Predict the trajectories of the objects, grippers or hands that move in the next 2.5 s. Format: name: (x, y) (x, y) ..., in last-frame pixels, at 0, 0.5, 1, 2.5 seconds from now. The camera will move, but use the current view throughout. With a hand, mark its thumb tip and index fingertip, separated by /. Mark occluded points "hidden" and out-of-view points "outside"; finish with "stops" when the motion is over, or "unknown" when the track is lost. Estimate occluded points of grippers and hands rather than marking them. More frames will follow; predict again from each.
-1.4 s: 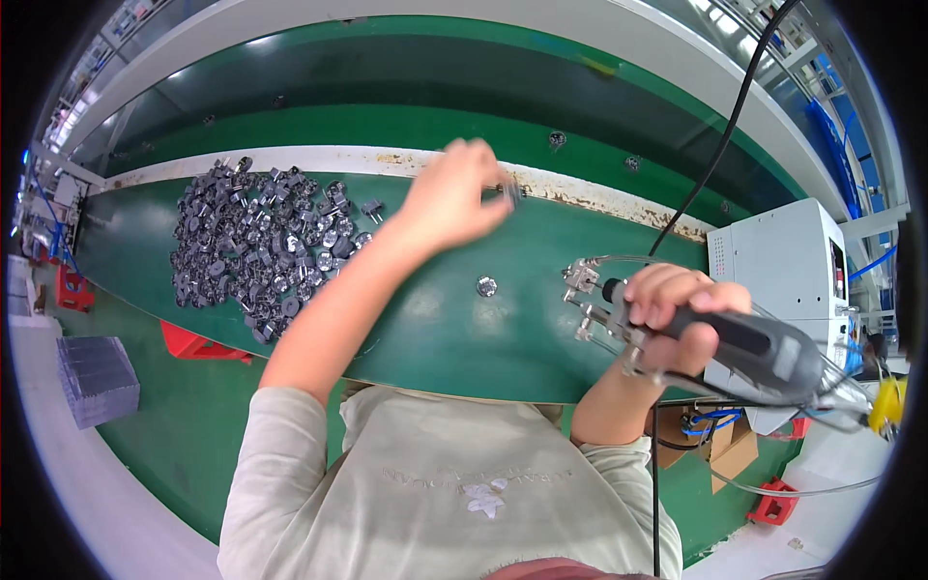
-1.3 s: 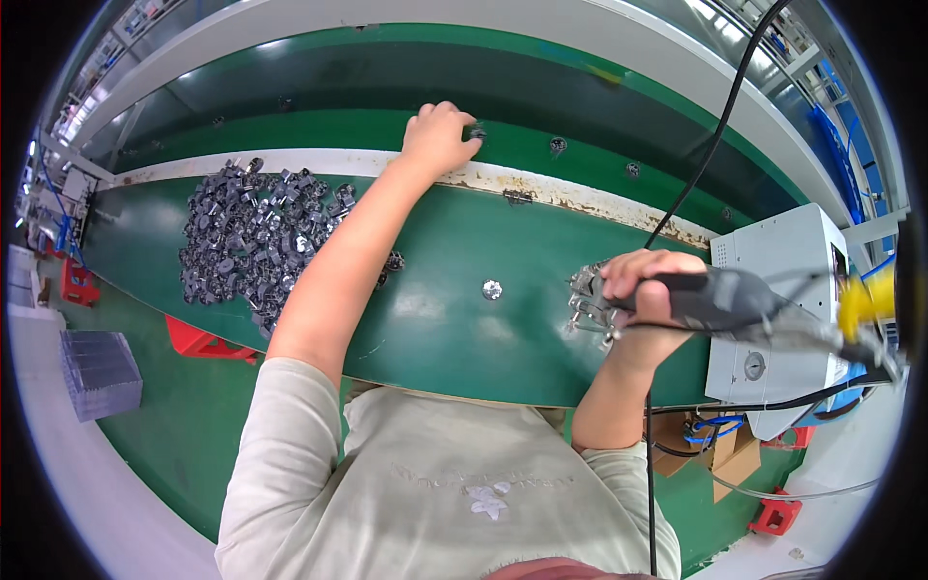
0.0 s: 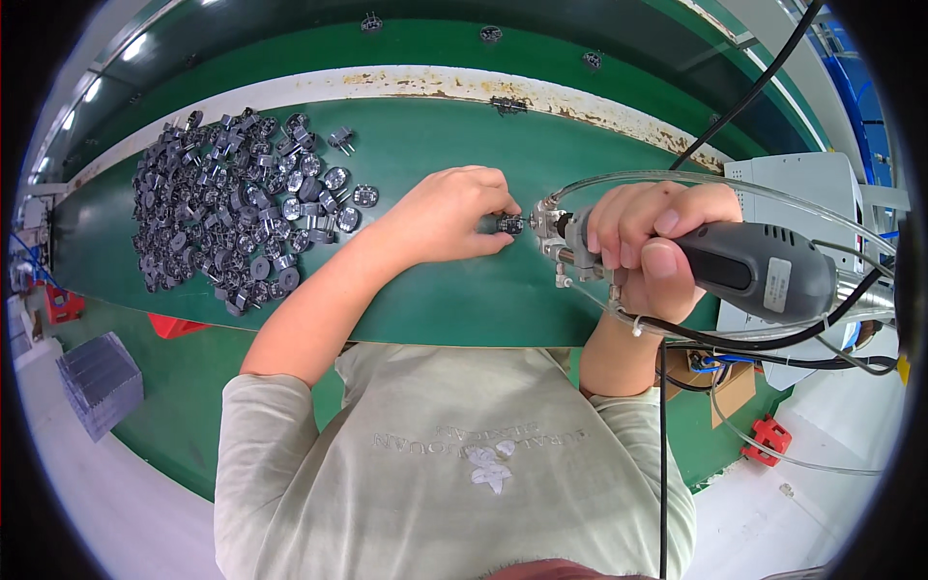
grey electric screwdriver with screw feeder: (718, 261) (697, 260) (753, 300) (766, 312)
small black plug insert: (510, 223) (510, 227) (508, 223) (481, 101)
left hand: (503, 239)/(508, 214) (503, 241)/(510, 214) (502, 236)/(512, 211) (470, 108)/(470, 90)
right hand: (623, 250)/(672, 220) (622, 243)/(637, 208) (718, 325)/(736, 252) (736, 359)/(740, 257)

